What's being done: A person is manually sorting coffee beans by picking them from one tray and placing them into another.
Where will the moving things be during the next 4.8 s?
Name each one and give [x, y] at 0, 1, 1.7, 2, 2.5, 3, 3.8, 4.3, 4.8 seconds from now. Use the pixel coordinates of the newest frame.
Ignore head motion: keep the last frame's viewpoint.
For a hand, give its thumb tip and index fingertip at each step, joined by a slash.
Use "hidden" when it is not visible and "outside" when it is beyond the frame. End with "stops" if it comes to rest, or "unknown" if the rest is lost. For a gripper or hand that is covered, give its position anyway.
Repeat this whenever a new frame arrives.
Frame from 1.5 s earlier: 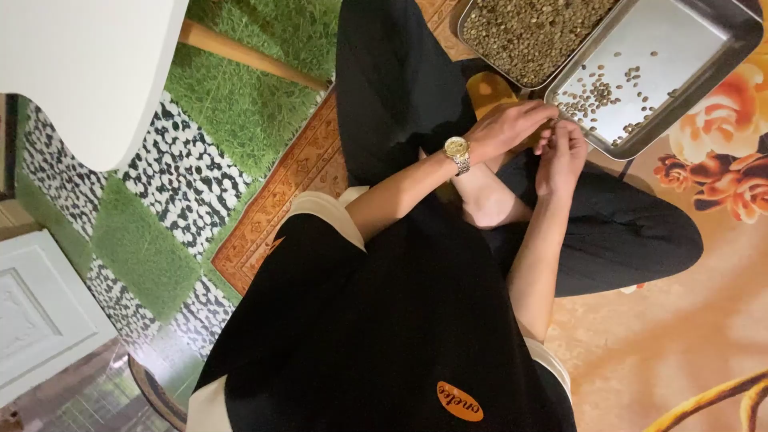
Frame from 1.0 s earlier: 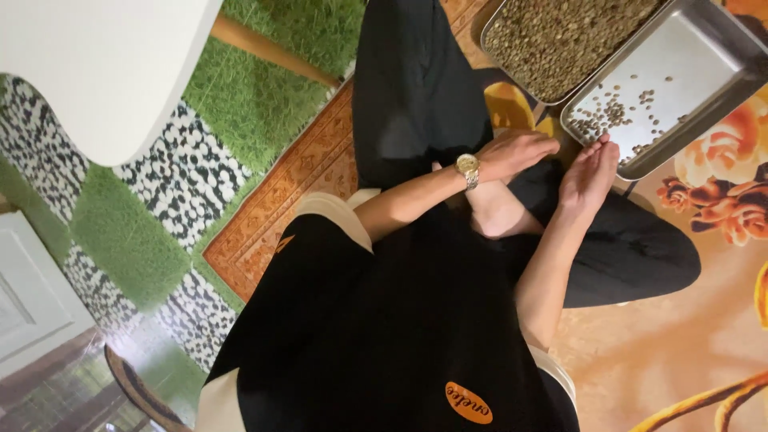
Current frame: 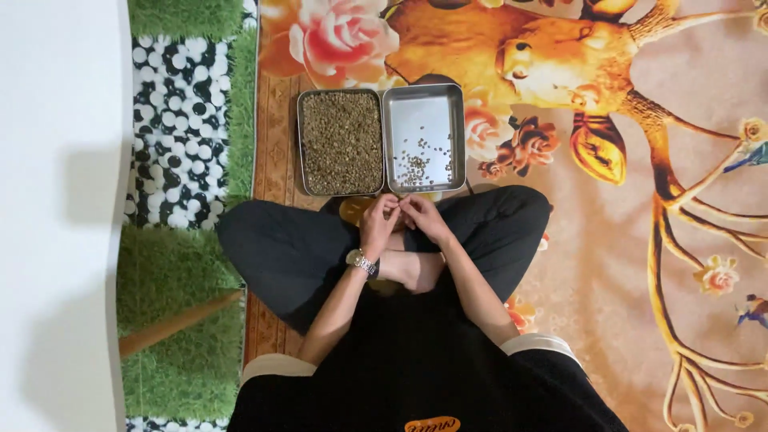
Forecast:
left hand: [399, 210]/[397, 203] [342, 157]/[338, 151] [348, 158]/[346, 166] [400, 184]/[394, 187] [419, 195]/[415, 191] [378, 156]/[380, 135] [367, 160]/[366, 159] [375, 163]/[374, 163] [357, 157]/[360, 154]
right hand: [400, 202]/[399, 207] [435, 179]/[432, 188] [434, 180]/[429, 186] [429, 184]/[422, 189] [419, 190]/[417, 192] [433, 179]/[430, 190] stops

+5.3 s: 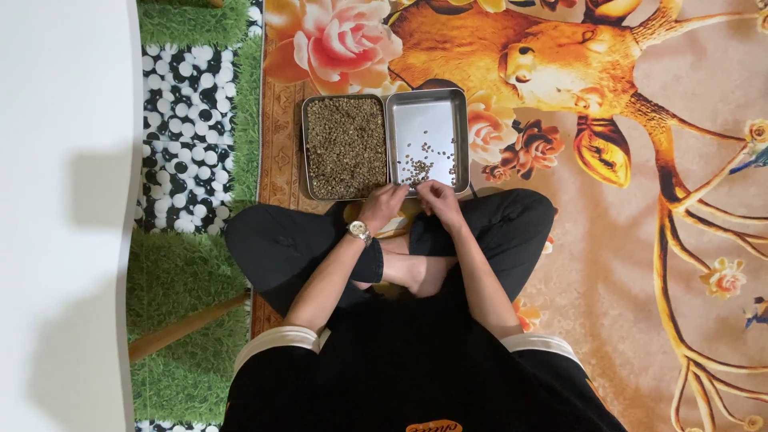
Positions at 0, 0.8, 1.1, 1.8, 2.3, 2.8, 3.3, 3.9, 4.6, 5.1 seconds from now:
left hand: [405, 191]/[408, 187] [405, 197]/[415, 191] [407, 196]/[412, 191] [408, 201]/[408, 199] [411, 202]/[411, 192] [410, 207]/[412, 185] [409, 214]/[416, 190] [383, 155]/[385, 134] [364, 150]/[373, 142] [363, 146]/[375, 140]
right hand: [418, 185]/[420, 190] [414, 193]/[414, 195] [415, 194]/[414, 194] [411, 199]/[413, 197] [415, 198]/[414, 196] [405, 204]/[410, 202] [407, 210]/[410, 208] [424, 182]/[426, 187] stops

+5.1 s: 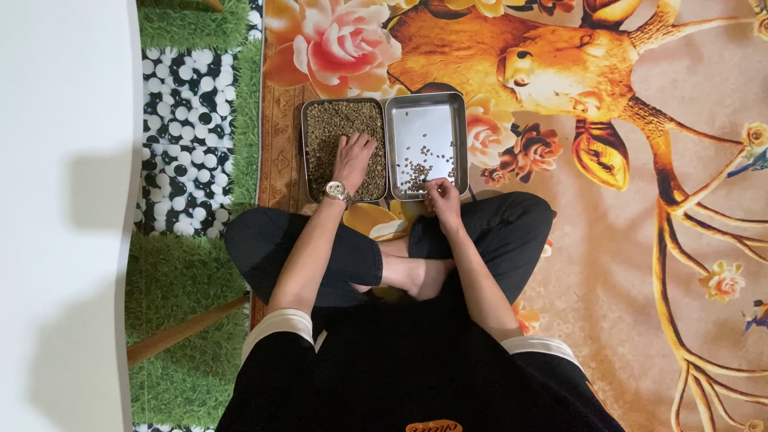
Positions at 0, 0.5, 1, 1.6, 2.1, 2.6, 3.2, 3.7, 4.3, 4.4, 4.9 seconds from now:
left hand: [364, 151]/[375, 145] [357, 152]/[366, 140] [357, 153]/[362, 140] [354, 150]/[358, 143] [354, 149]/[362, 141] [361, 147]/[365, 144] [407, 203]/[407, 201] [408, 206]/[413, 199] [409, 208]/[414, 195] stops
right hand: [428, 184]/[428, 186] [426, 183]/[427, 185] [426, 184]/[425, 184] [425, 183]/[424, 184] [425, 184]/[424, 184] [425, 183]/[423, 183] [410, 198]/[405, 194] [409, 201]/[409, 192] [411, 197]/[415, 189] [406, 206]/[410, 191] [407, 209]/[407, 194]

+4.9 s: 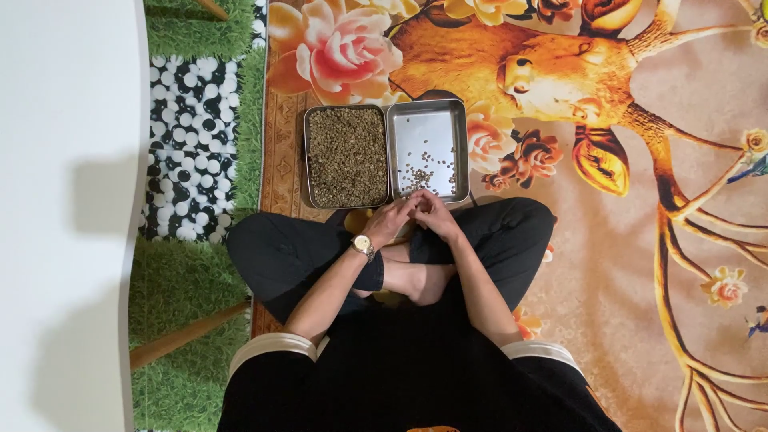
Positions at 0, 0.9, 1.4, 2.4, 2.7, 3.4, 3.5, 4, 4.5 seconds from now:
left hand: [409, 216]/[419, 196] [426, 208]/[431, 186] [433, 196]/[434, 186] [382, 152]/[379, 146] [368, 163]/[364, 161] [356, 168]/[361, 168] [355, 168]/[363, 166] [405, 199]/[411, 197] [406, 203]/[414, 200]
right hand: [409, 213]/[409, 198] [426, 196]/[426, 190] [428, 189]/[425, 185] [430, 186]/[426, 178] [429, 187]/[424, 179] [428, 185]/[424, 178] [428, 185]/[424, 177] [419, 191]/[416, 188] [411, 202]/[407, 198]

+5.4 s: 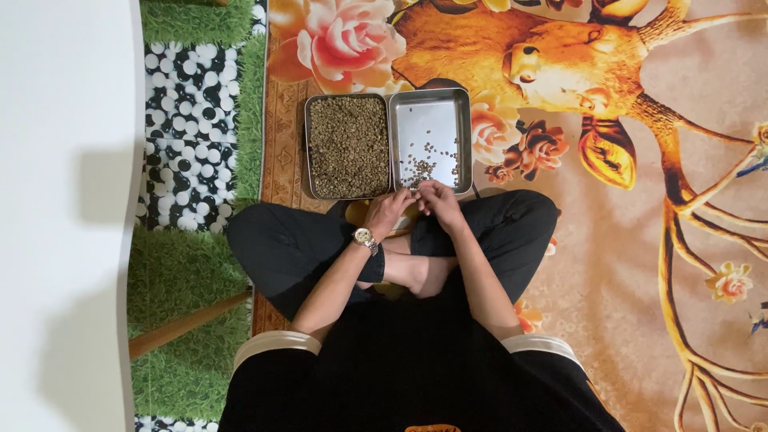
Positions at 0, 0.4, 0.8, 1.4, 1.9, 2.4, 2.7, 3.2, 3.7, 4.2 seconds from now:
left hand: [413, 201]/[406, 198] [413, 203]/[406, 200] [417, 199]/[404, 198] [350, 158]/[348, 153] [357, 152]/[353, 151] [355, 156]/[353, 154] [357, 158]/[356, 156] [380, 169]/[379, 168] [433, 178]/[433, 183] [427, 183]/[432, 174]
right hand: [421, 187]/[418, 185] [415, 193]/[412, 197] [416, 199]/[411, 198] [438, 174]/[433, 184] [442, 171]/[434, 181] [432, 176]/[426, 185] [431, 178]/[427, 186] [425, 181]/[421, 185] [435, 176]/[425, 187] [436, 174]/[424, 187]

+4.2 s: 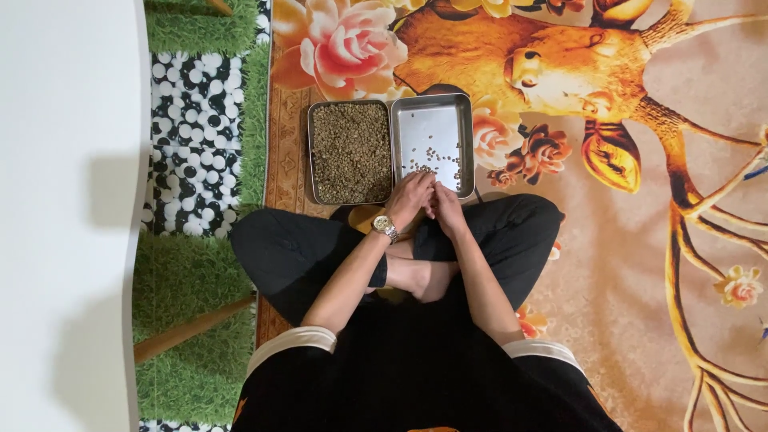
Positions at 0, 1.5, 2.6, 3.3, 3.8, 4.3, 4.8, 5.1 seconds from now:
left hand: [430, 187]/[434, 179] [366, 156]/[362, 154] [405, 178]/[406, 178] [426, 194]/[432, 187] [429, 188]/[433, 185] [412, 179]/[411, 168] [366, 159]/[363, 150] [364, 157]/[361, 156]
right hand: [439, 179]/[427, 192] [439, 177]/[425, 187] [423, 184]/[419, 187] [421, 193]/[423, 194] [424, 184]/[421, 193] stops

